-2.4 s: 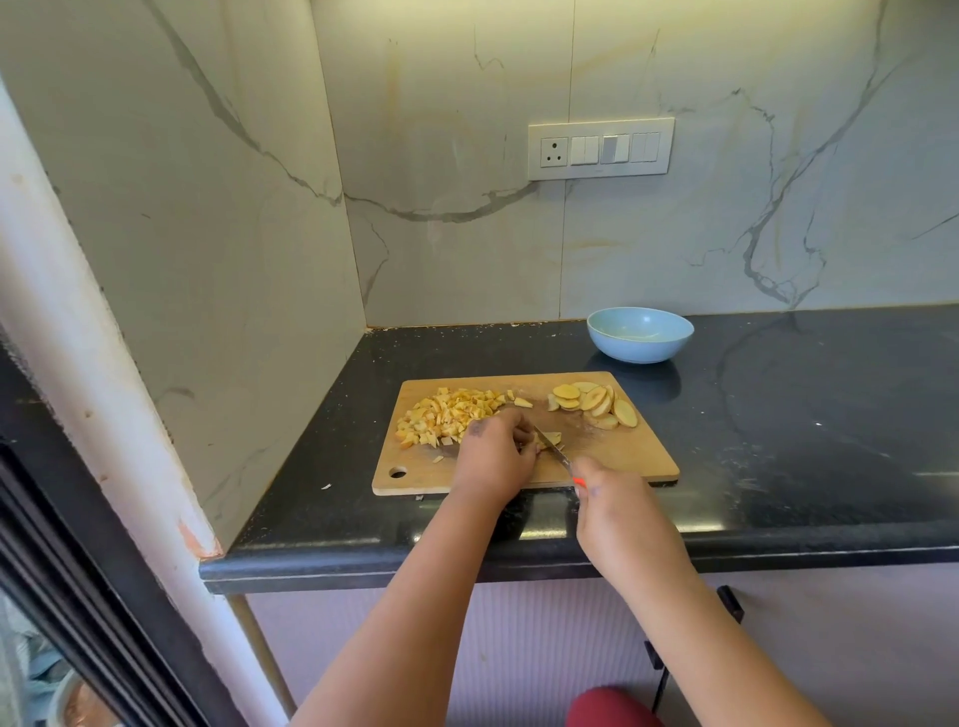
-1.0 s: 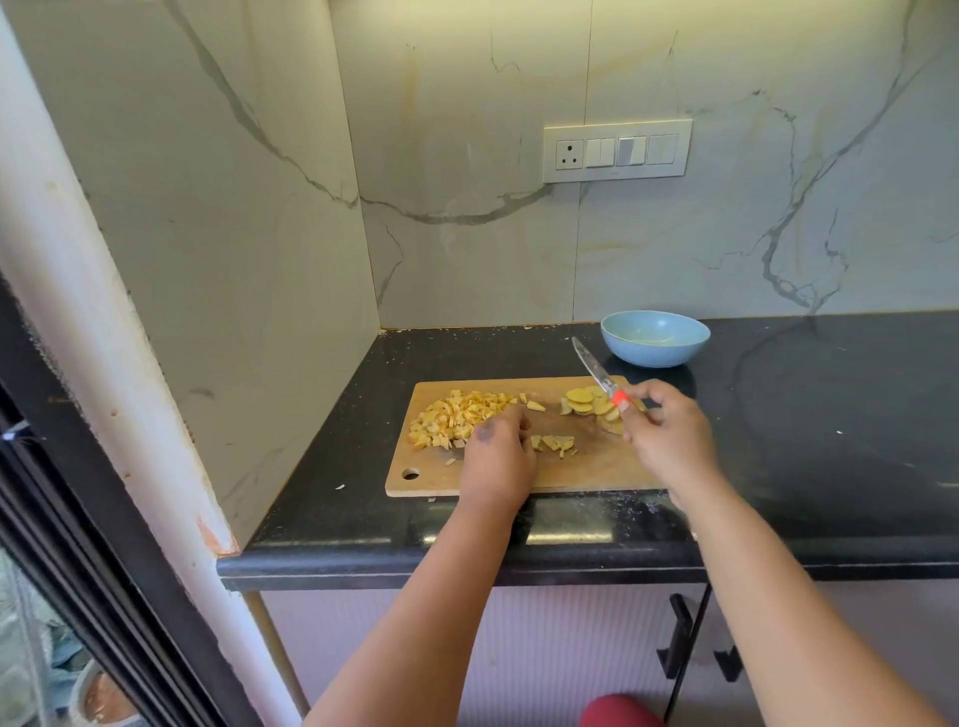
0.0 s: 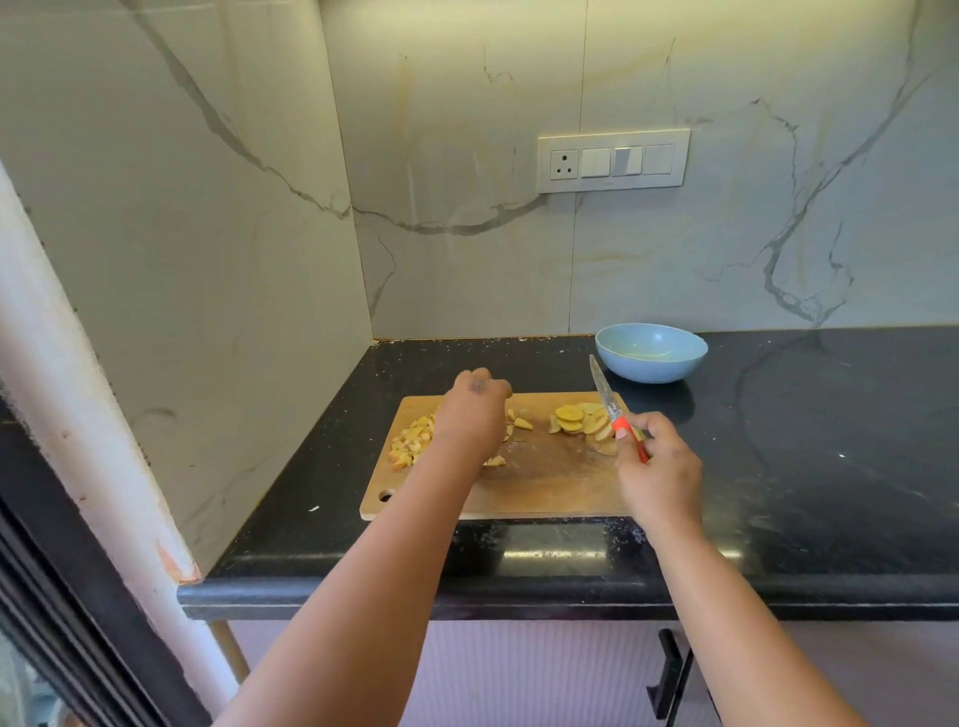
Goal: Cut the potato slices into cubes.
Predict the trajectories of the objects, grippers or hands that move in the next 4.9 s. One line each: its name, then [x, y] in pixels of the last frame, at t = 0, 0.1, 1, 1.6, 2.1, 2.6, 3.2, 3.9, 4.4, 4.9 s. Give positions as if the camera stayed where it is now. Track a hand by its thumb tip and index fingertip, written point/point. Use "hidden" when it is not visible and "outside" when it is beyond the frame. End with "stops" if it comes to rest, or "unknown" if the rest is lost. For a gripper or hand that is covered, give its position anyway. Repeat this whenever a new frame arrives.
orange-handled knife: [616, 415] [626, 413] [628, 413] [579, 495] [575, 474] [546, 466] [541, 467] [557, 487] [553, 489] [629, 435]
potato slice: [569, 412] [569, 412] [553, 461] [550, 464] [547, 468] [543, 464] [539, 463] [532, 466] [536, 460] [542, 460]
left hand: [479, 406]/[503, 385] [508, 401]/[526, 381] [561, 458]/[551, 446] [549, 466]/[537, 455] [538, 467]/[541, 463] [524, 470]/[534, 478] [525, 471]/[536, 474] [520, 466]/[517, 449] [522, 464]/[517, 460] [535, 458]/[519, 452]
right hand: [626, 427]/[619, 423] [634, 425]/[627, 421] [634, 423]/[630, 419] [594, 508]/[582, 506] [584, 492]/[577, 477] [580, 497]/[559, 481] [571, 498]/[554, 472] [562, 501]/[557, 491] [565, 497]/[553, 489] [645, 458]/[631, 447]

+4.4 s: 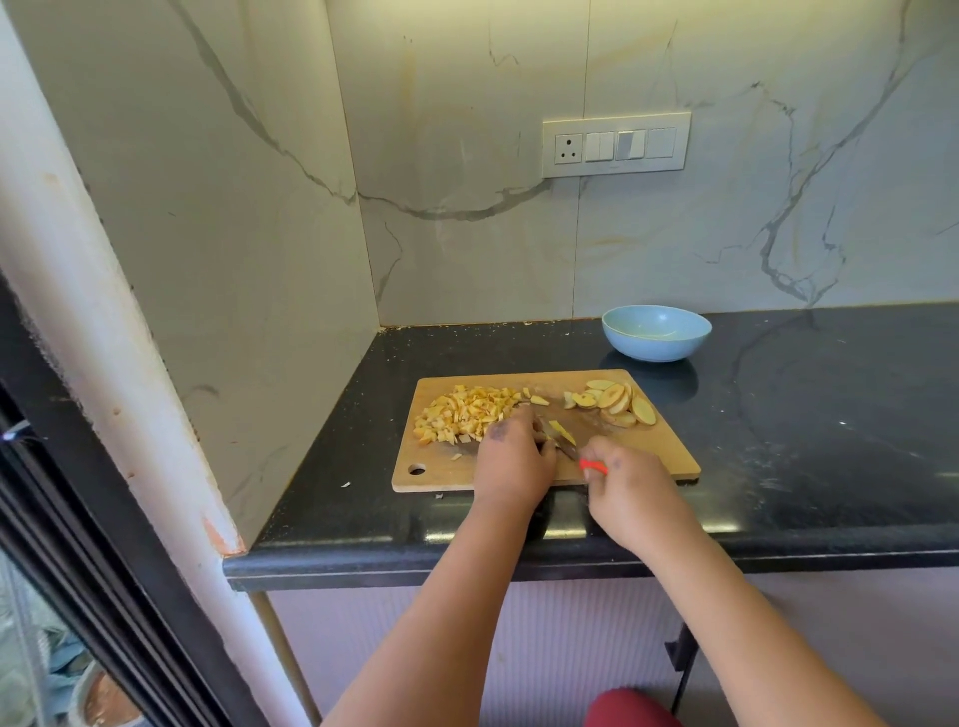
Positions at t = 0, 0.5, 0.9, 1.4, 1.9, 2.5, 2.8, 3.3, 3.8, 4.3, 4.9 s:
orange-handled knife: [577, 459] [648, 406] [636, 398] [626, 416] [617, 450] [624, 451] [605, 454] stops
potato slice: [557, 433] [564, 432] [580, 434] [570, 433] [576, 430] [573, 432] [573, 428] [570, 434] stops
left hand: [544, 438]/[538, 434] [558, 431]/[540, 427] [600, 431]/[557, 417] [574, 436]/[572, 407] [568, 428]/[563, 424] [574, 431]/[570, 422] [568, 431]/[568, 429] [569, 431]/[562, 429] stops
right hand: [589, 465]/[576, 460] [665, 426]/[651, 417] [643, 407]/[637, 399] [641, 431]/[631, 428] [628, 458]/[620, 457] [636, 456]/[626, 453] [615, 460]/[607, 456] [621, 457]/[613, 456] [616, 457]/[609, 453] [622, 489]/[612, 477] [616, 465]/[607, 462]

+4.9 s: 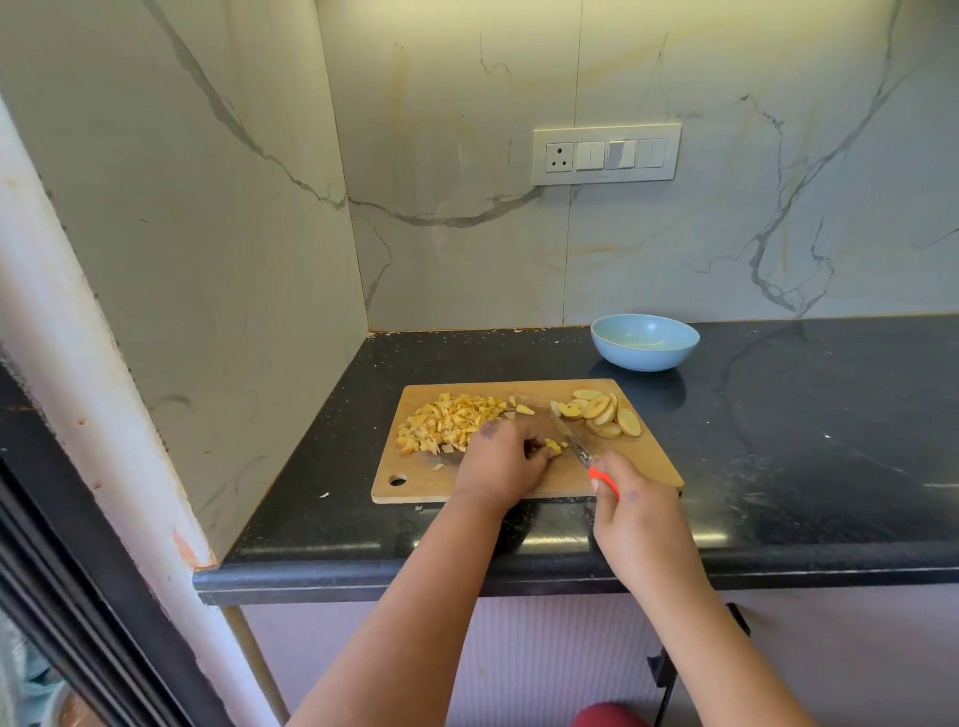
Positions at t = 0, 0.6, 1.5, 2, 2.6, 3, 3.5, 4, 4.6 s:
orange-handled knife: [589, 466] [586, 452] [573, 474] [546, 460] [612, 423] [604, 409] [606, 410] [624, 401] [640, 396]
left hand: [551, 444]/[545, 441] [546, 446]/[542, 447] [537, 450]/[532, 445] [532, 450]/[534, 445] [512, 433]/[520, 430] [620, 505]/[608, 446] [547, 438]/[516, 395] [496, 397]/[504, 379] [527, 412]/[529, 349]
right hand: [598, 479]/[589, 476] [596, 467]/[587, 461] [581, 486]/[575, 483] [566, 480]/[551, 455] [625, 427]/[619, 424] [613, 421]/[609, 415] [615, 421]/[608, 413] [632, 410]/[627, 407] [646, 403]/[643, 397]

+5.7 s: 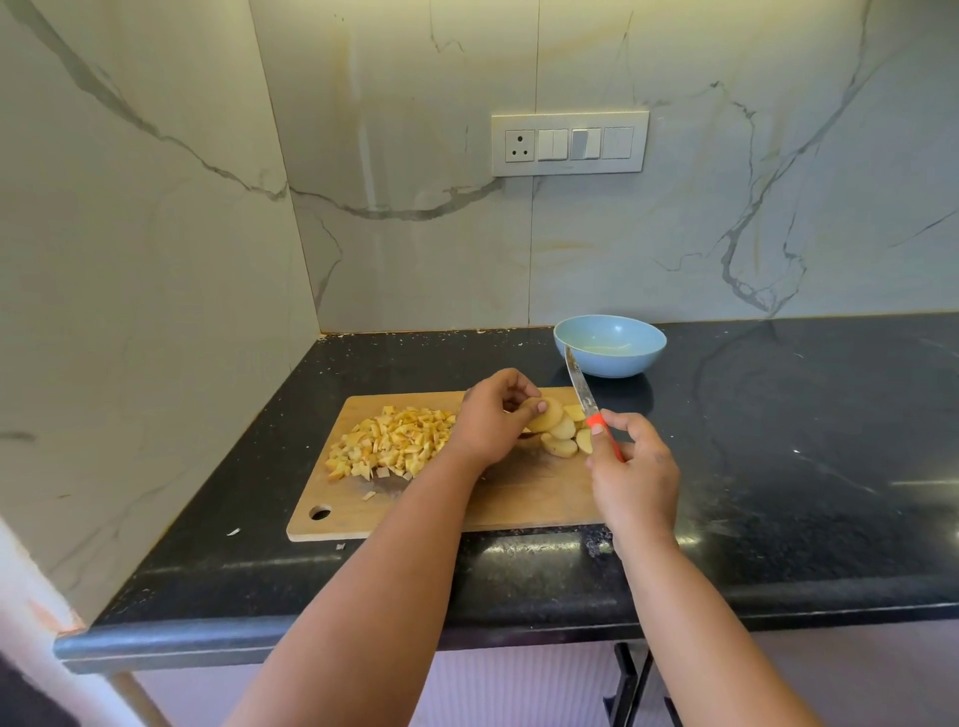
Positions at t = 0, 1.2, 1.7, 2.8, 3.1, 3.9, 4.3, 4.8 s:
orange-handled knife: [592, 412] [543, 503] [533, 490] [538, 492] [540, 476] [541, 494] [524, 479] [569, 506]
potato slice: [544, 414] [501, 469] stops
left hand: [543, 401]/[539, 395] [520, 478]/[508, 446] [508, 471]/[506, 460] [496, 464]/[493, 459] [497, 462]/[489, 457] [481, 463]/[489, 457] [503, 468]/[492, 468] [508, 474]/[490, 465]
right hand: [598, 419]/[595, 414] [558, 507]/[546, 500] [559, 521]/[545, 509] [565, 515]/[543, 499] [571, 480]/[546, 465] [569, 509]/[548, 499] [558, 507]/[530, 484] [600, 513]/[575, 503]

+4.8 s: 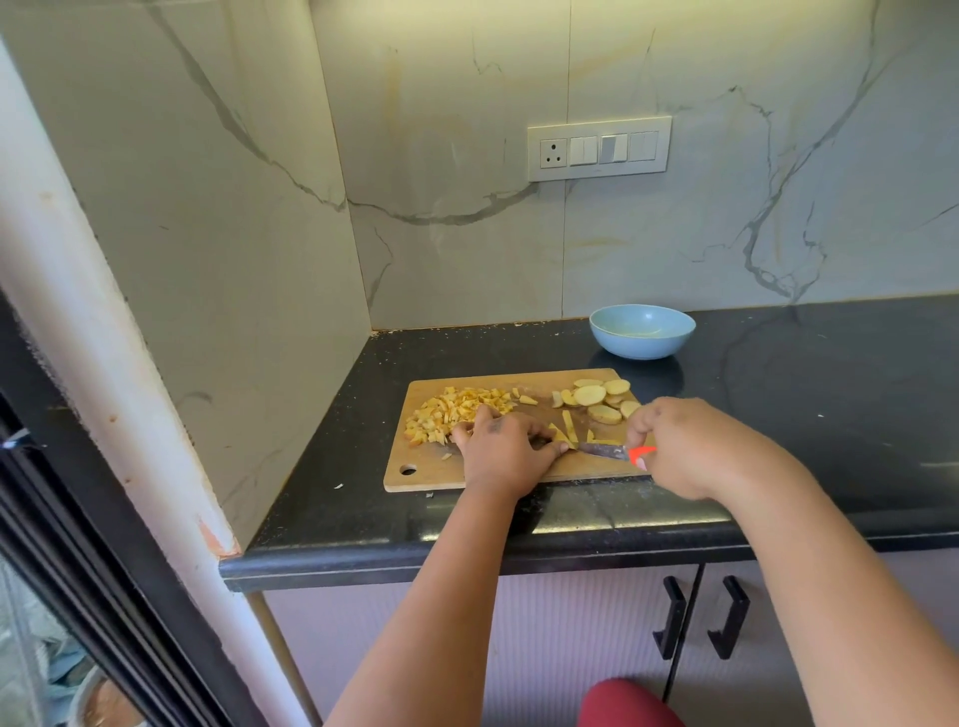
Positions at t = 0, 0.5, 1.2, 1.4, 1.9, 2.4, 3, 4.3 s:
orange-handled knife: [625, 453] [632, 482] [586, 461] [557, 435] [634, 464] [629, 399] [633, 396] [594, 453]
potato slice: [562, 433] [565, 438] [558, 436] [549, 433] [562, 444] [569, 442] [589, 437] [571, 434]
left hand: [566, 435]/[547, 430] [563, 434]/[547, 430] [552, 426]/[542, 419] [551, 424]/[543, 423] [547, 430]/[541, 421] [597, 453]/[565, 428] [609, 434]/[590, 424] [565, 434]/[560, 423]
right hand: [652, 455]/[629, 450] [667, 499]/[638, 489] [610, 486]/[594, 466] [583, 477]/[567, 444] [646, 463]/[638, 466] [636, 412]/[631, 406] [641, 409]/[634, 402] [615, 470]/[598, 449]

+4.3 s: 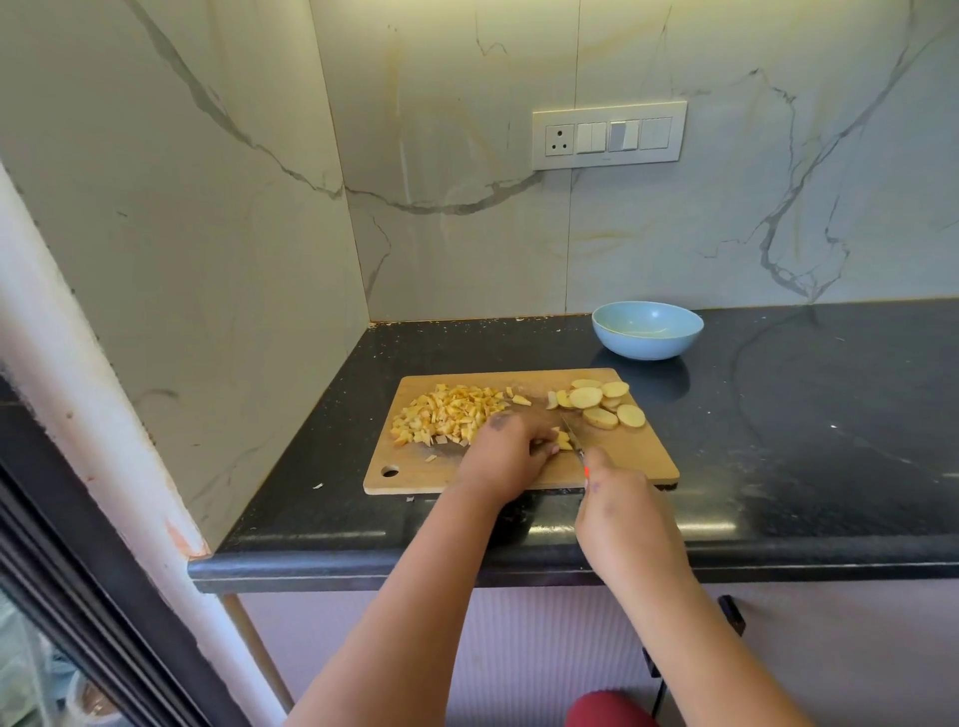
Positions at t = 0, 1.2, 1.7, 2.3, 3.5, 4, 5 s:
orange-handled knife: [583, 462] [565, 451] [578, 460] [562, 452] [605, 486] [612, 384] [633, 385]
potato slice: [562, 439] [526, 440] [519, 441] [519, 442] [516, 433] stops
left hand: [555, 439]/[552, 426] [554, 445]/[531, 415] [552, 440]/[537, 417] [539, 439]/[538, 427] [537, 443]/[523, 424] [515, 408]/[515, 384] [480, 365]/[500, 357]
right hand: [604, 481]/[587, 458] [591, 490]/[569, 465] [587, 474]/[579, 464] [576, 466]/[566, 449] [622, 495]/[609, 488] [619, 396]/[613, 390] [642, 397]/[637, 385]

